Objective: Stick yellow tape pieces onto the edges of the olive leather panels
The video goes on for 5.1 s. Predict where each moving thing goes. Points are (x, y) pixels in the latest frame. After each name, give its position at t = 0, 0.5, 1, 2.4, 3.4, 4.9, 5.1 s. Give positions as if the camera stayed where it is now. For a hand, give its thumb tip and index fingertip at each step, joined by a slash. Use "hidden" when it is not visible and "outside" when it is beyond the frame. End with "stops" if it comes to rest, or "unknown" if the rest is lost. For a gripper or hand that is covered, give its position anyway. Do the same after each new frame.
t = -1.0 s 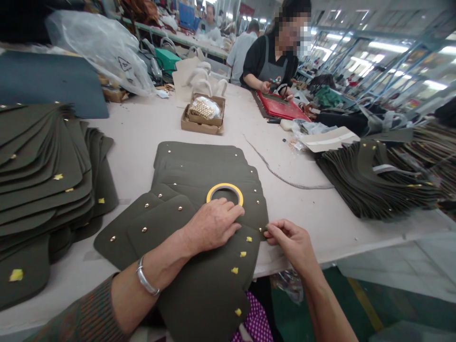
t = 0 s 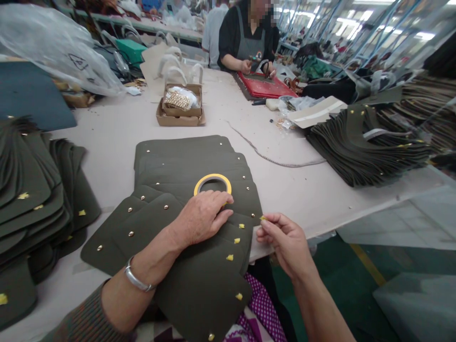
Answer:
left hand: (229, 212)/(231, 204) (232, 213)/(235, 207) (231, 211)/(235, 208) (227, 200)/(235, 193) (234, 203)/(234, 210) (220, 204)/(231, 205) (222, 199)/(235, 194)
right hand: (261, 222)/(260, 220) (257, 215)/(257, 220) (257, 217)/(255, 222) (253, 217)/(251, 221) (242, 198)/(241, 203) (247, 194)/(244, 197) (246, 203)/(245, 206)

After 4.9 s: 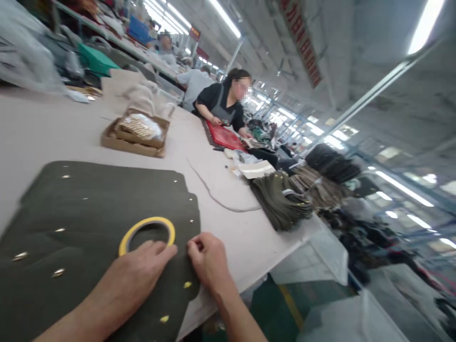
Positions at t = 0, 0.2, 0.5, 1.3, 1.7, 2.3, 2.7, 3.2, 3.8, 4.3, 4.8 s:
yellow tape roll: (147, 240) (153, 237) (154, 243) (164, 241) (156, 230) (157, 237) (155, 237) (155, 238) (153, 241) (157, 240) (160, 234)
left hand: (161, 258)/(175, 259) (165, 253)/(182, 246) (172, 259)/(188, 235) (178, 258)/(176, 265) (171, 250)/(174, 247) (169, 259)/(171, 259) (169, 259)/(172, 259) (171, 257)/(171, 259) (170, 259)/(183, 235) (173, 257)/(176, 258) (175, 256)/(173, 261)
right hand: (196, 244)/(191, 247) (192, 255)/(190, 259) (192, 256)/(186, 249) (195, 245)/(196, 251) (201, 241)/(202, 244) (196, 263)/(192, 271) (197, 258)/(197, 252) (195, 262)/(191, 264) (189, 256)/(182, 249) (186, 258)/(178, 261) (199, 239)/(200, 242)

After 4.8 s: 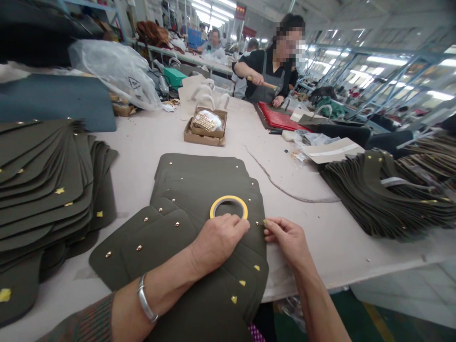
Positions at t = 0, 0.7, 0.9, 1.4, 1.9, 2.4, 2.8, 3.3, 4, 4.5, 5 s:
left hand: (243, 232)/(242, 235) (236, 233)/(236, 236) (236, 232)/(237, 235) (235, 228)/(236, 230) (238, 231)/(248, 212) (238, 230)/(237, 234) (241, 231)/(240, 235) (242, 231)/(242, 234) (233, 230)/(235, 230) (237, 227)/(239, 213) (231, 220)/(234, 210)
right hand: (264, 221)/(263, 224) (261, 224)/(261, 219) (262, 230)/(259, 231) (256, 232)/(255, 237) (249, 231)/(242, 225) (248, 232)/(244, 235) (245, 228)/(247, 233) (252, 220)/(254, 224) (257, 228)/(257, 227) (251, 234)/(250, 221) (240, 236)/(239, 220)

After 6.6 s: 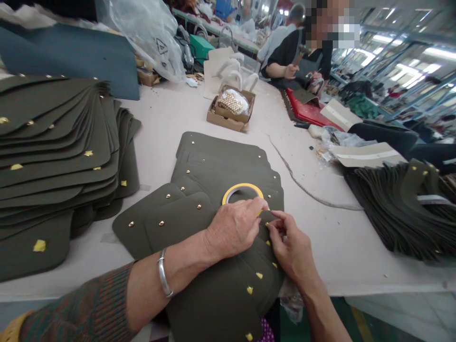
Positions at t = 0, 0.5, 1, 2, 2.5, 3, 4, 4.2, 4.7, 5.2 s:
yellow tape roll: (242, 199) (242, 199) (241, 199) (245, 201) (247, 208) (246, 203) (240, 195) (239, 197) (239, 197) (241, 190)
left hand: (256, 220)/(265, 212) (256, 220)/(265, 212) (255, 220)/(264, 212) (262, 215)/(269, 214) (260, 224)/(270, 205) (266, 219)/(262, 223) (253, 213)/(254, 216) (253, 214)/(253, 217) (254, 215)/(255, 217) (257, 208)/(257, 211)
right hand: (273, 227)/(271, 214) (271, 223)/(272, 213) (271, 232)/(266, 228) (275, 221)/(270, 218) (274, 228)/(269, 222) (273, 220)/(269, 223) (271, 197)/(267, 199) (269, 195)/(267, 196) (272, 198)/(267, 198) (266, 212)/(266, 221)

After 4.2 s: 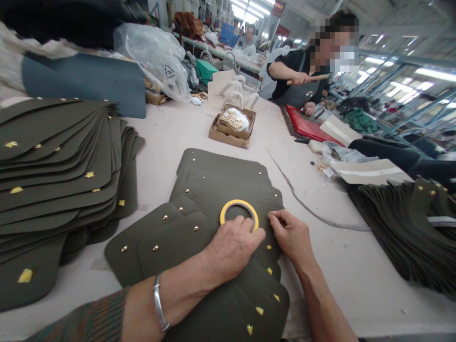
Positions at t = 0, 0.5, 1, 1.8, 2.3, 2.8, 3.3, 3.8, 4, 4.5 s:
yellow tape roll: (239, 218) (238, 219) (241, 211) (253, 230) (248, 227) (246, 224) (247, 219) (244, 211) stops
left hand: (253, 238)/(254, 241) (254, 239)/(255, 241) (257, 232)/(257, 235) (265, 251)/(275, 237) (265, 246)/(265, 249) (266, 241)/(264, 245) (269, 240)/(265, 242) (259, 237)/(258, 237) stops
right hand: (270, 215)/(268, 217) (273, 220)/(268, 219) (267, 235)/(268, 245) (276, 254)/(268, 250) (280, 255)/(273, 256) (277, 248)/(272, 250) (295, 234)/(292, 236) (279, 225)/(279, 229) (277, 224)/(276, 225) (281, 229)/(275, 227)

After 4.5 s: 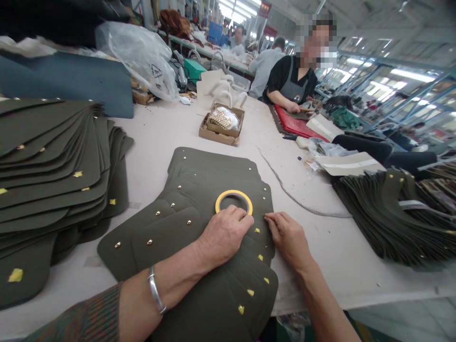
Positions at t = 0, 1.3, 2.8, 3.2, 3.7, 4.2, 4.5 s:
yellow tape roll: (234, 205) (243, 217) (240, 206) (239, 207) (241, 210) (240, 198) (244, 206)
left hand: (248, 225)/(247, 227) (255, 237)/(261, 232) (253, 228)/(257, 226) (250, 230)/(254, 230) (256, 233)/(256, 232) (252, 212)/(260, 206) (255, 222)/(267, 201)
right hand: (270, 219)/(265, 218) (266, 238)/(260, 240) (270, 243)/(270, 248) (271, 243)/(270, 236) (271, 247)/(268, 251) (267, 247)/(269, 262) (274, 229)/(268, 221)

